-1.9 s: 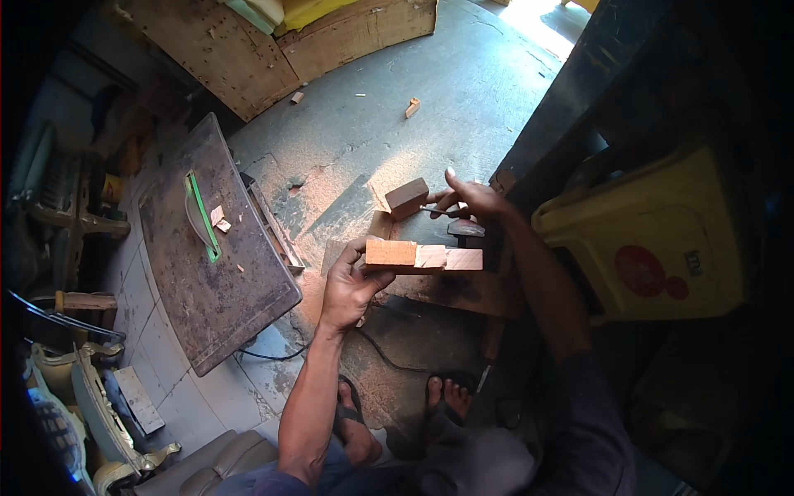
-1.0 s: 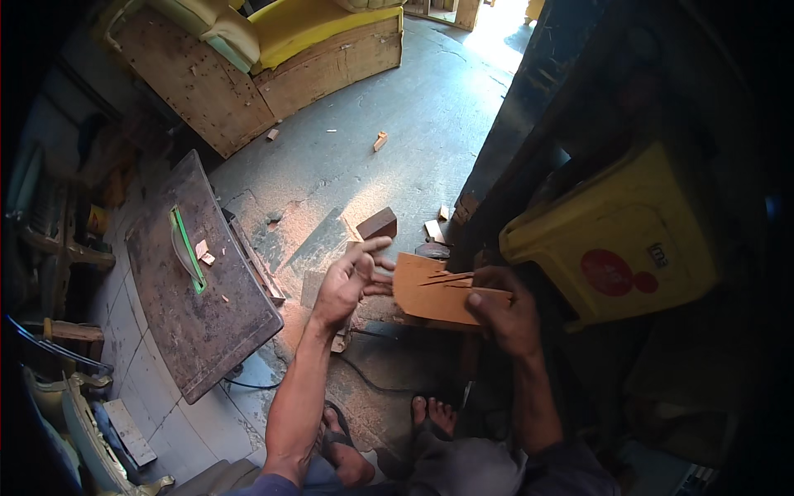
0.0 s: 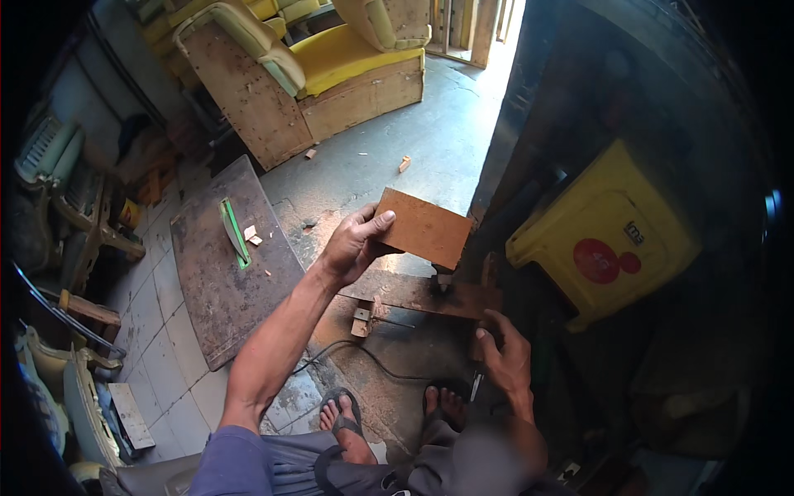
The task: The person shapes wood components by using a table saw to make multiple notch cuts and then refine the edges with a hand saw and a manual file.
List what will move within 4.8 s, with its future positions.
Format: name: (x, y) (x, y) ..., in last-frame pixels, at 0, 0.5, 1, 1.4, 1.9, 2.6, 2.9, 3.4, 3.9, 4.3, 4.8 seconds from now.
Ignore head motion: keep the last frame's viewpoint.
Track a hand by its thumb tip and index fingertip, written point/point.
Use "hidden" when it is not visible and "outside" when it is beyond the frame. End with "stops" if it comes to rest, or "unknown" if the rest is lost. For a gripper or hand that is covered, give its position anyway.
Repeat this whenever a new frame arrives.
rectangular wood block: (423, 229) (485, 305) (495, 313) (488, 313) (488, 314) (465, 292) (449, 237) (441, 250) (438, 250) (384, 272) (384, 285)
left hand: (391, 212)/(401, 207) (472, 328)/(467, 305) (467, 327)/(474, 309) (463, 328)/(471, 312) (463, 329)/(472, 313) (443, 296)/(441, 288) (433, 240)/(430, 221) (425, 255)/(427, 234) (418, 258)/(417, 233) (359, 292)/(352, 274) (360, 304)/(353, 287)
right hand: (482, 335)/(491, 311) (512, 298)/(488, 268) (510, 306)/(486, 278) (506, 303)/(480, 278) (504, 307)/(480, 278) (496, 301)/(490, 283) (487, 260)/(485, 253) (457, 238)/(452, 242) (420, 185)/(407, 202) (438, 209)/(439, 245) (433, 195)/(434, 241)

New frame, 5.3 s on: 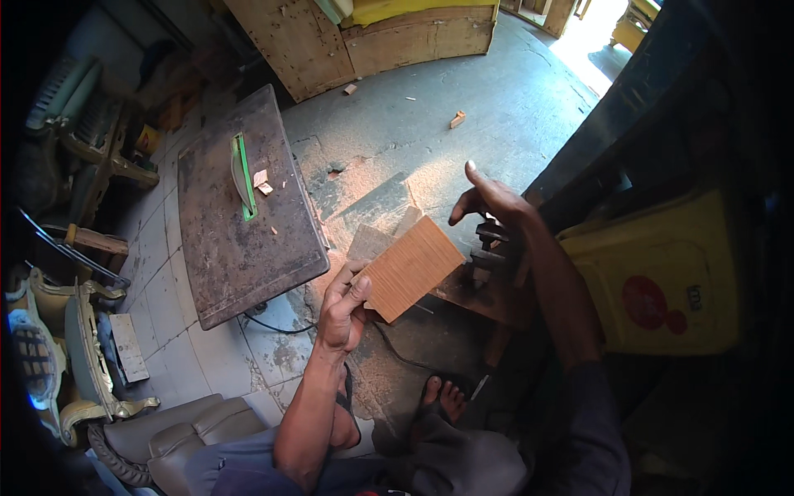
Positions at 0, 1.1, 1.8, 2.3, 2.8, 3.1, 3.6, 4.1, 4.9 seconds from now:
rectangular wood block: (407, 268) (428, 281) (439, 304) (451, 292) (459, 285) (494, 249) (508, 240) (497, 242) (505, 245)
metal vise on wooden stand: (488, 262) (501, 263) (493, 263) (494, 249) (490, 250) (479, 281) (485, 273) stops
left hand: (364, 274)/(374, 263) (378, 282)/(388, 270) (400, 301)/(405, 284) (419, 294)/(422, 274) (434, 287)/(437, 266) (469, 259)/(472, 231) (480, 241)/(485, 216) (474, 248)/(480, 224) (476, 251)/(485, 225)
right hand: (472, 168)/(463, 219) (516, 184)/(504, 217) (506, 185)/(492, 212) (504, 180)/(494, 227) (506, 183)/(488, 219) (504, 177)/(500, 216) (531, 217)/(526, 226) (488, 211)/(483, 207) (500, 216)/(509, 227)

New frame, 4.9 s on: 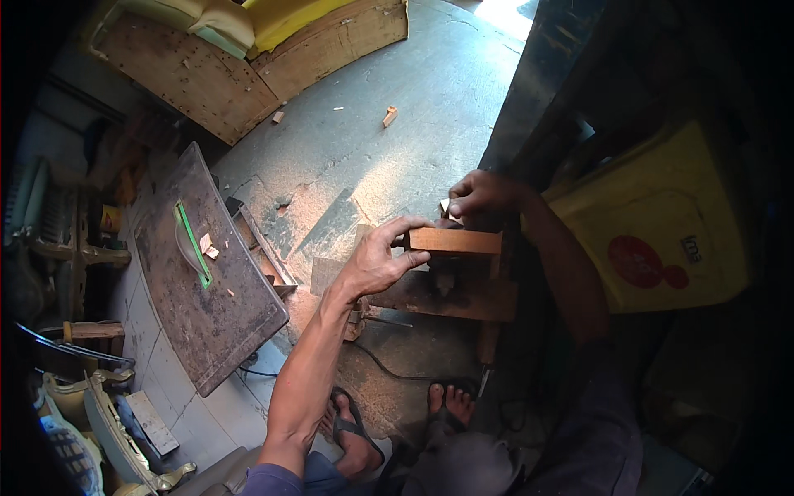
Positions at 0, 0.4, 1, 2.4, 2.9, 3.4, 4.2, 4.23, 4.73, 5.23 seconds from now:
rectangular wood block: (455, 242) (459, 244) (449, 242) (405, 296) (423, 291) stops
metal vise on wooden stand: (444, 279) (448, 281) (439, 278) (402, 326) (405, 324) (397, 324) (401, 322) (398, 322) (412, 325) (398, 326)
left hand: (425, 258)/(428, 227) (428, 259)/(430, 228) (421, 256)/(422, 226) (382, 316)/(374, 288) (396, 317)/(387, 286) (392, 316)/(385, 286) (397, 317)/(389, 287) (397, 317)/(389, 287) (396, 315)/(390, 284) (392, 308)/(386, 281)
right hand: (444, 210)/(459, 218) (435, 221)/(441, 225) (401, 216)/(414, 215) (352, 251)/(352, 273) (381, 236)/(409, 261) (377, 268)/(380, 268) (363, 271)/(379, 272) (363, 266)/(376, 273) (390, 260)/(404, 275) (411, 253)/(443, 256)

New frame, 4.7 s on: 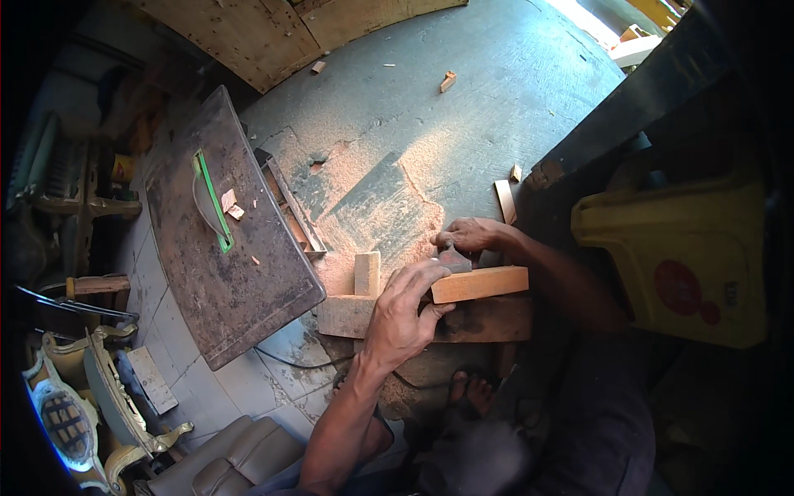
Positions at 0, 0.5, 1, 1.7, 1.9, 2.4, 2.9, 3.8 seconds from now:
rectangular wood block: (480, 284) (477, 282) (467, 208) (451, 188) (463, 180) (460, 167) stops
metal vise on wooden stand: (458, 315) (454, 320) (455, 283) stops
hand saw with blue handle: hidden hidden hidden hidden hidden outside (570, 454) (537, 429)
left hand: (445, 303)/(445, 270) (442, 296)/(441, 266) (443, 206)/(432, 180) (424, 177)/(408, 151) (441, 169)/(431, 145) (447, 141)/(430, 136) (448, 152)/(435, 144) (448, 146)/(436, 141)
right hand: (434, 237)/(444, 255) (463, 235)/(492, 242) (596, 382)/(601, 370) (593, 424)/(608, 419) (593, 435)/(609, 425) outside outside (502, 495)/(545, 473)

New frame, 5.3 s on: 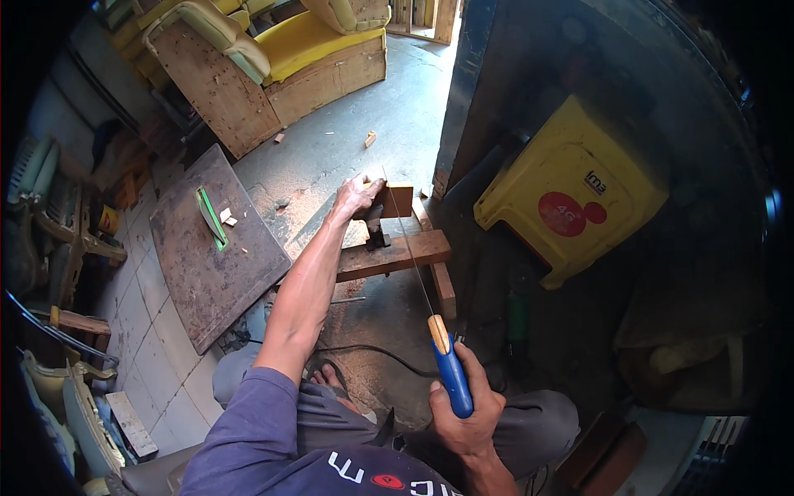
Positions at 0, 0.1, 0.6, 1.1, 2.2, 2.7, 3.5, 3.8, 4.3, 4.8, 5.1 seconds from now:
hand saw with blue handle: (429, 304) (434, 302) (429, 300) (429, 299) (428, 299) (432, 300) (549, 317) (528, 326) (521, 332) (511, 331) (524, 335)
left hand: (383, 181)/(368, 186) (391, 181)/(378, 188) (388, 178)/(377, 184) (389, 177)/(378, 187) (382, 177)/(369, 186) (384, 177)/(372, 187) (365, 156)/(370, 178) (366, 157)/(371, 177) (372, 167)/(371, 177) stops
right hand: (436, 388)/(458, 348) (441, 386)/(464, 347) (436, 383)/(458, 344) (435, 381)/(458, 342) (431, 381)/(452, 339) (431, 382)/(453, 338) (544, 425)/(580, 387) (529, 441)/(565, 399) (520, 445)/(556, 406) (514, 447)/(548, 405) (527, 454)/(566, 411)

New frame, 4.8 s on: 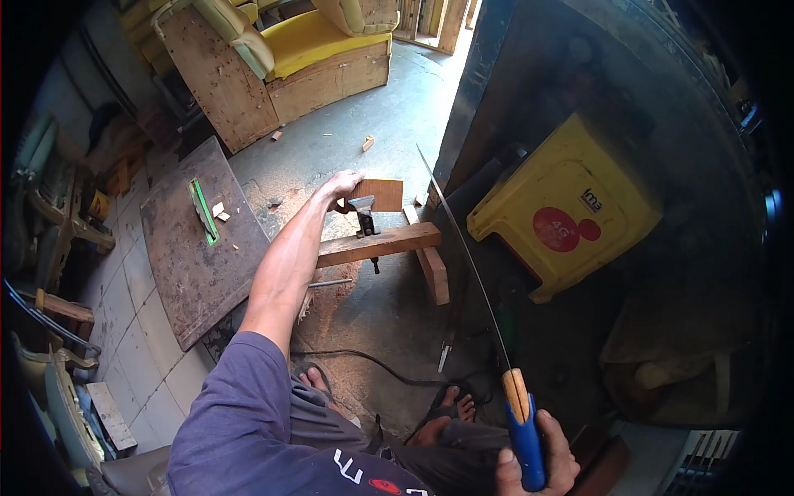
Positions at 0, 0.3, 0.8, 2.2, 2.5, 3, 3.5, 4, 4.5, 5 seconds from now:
notched wood piece with rounded corner: hidden hidden hidden hidden hidden hidden (354, 236) (204, 289) (204, 297) (257, 307)
rectangular wood block: (373, 195) (374, 194) (386, 220) (394, 261) stops
hand saw with blue handle: (502, 341) (514, 346) (596, 400) (562, 364) (562, 364) (562, 364) hidden hidden hidden hidden
left hand: (365, 171)/(363, 180) (365, 172)/(363, 181) (378, 221)/(364, 209) (467, 213)/(474, 197) (514, 161)/(520, 151) (492, 154)/(504, 146) (281, 253)/(299, 196) (173, 282)/(169, 257) (183, 317)/(164, 289) (227, 354)/(223, 319)
right hand: (505, 456)/(540, 415) (518, 463)/(557, 421) (602, 450)/(617, 430) (524, 259)/(540, 237) (594, 180)/(626, 157) (581, 177)/(612, 159) (440, 212)/(416, 204) (238, 320)/(246, 302) (251, 302)/(250, 288) (265, 265)/(264, 250)

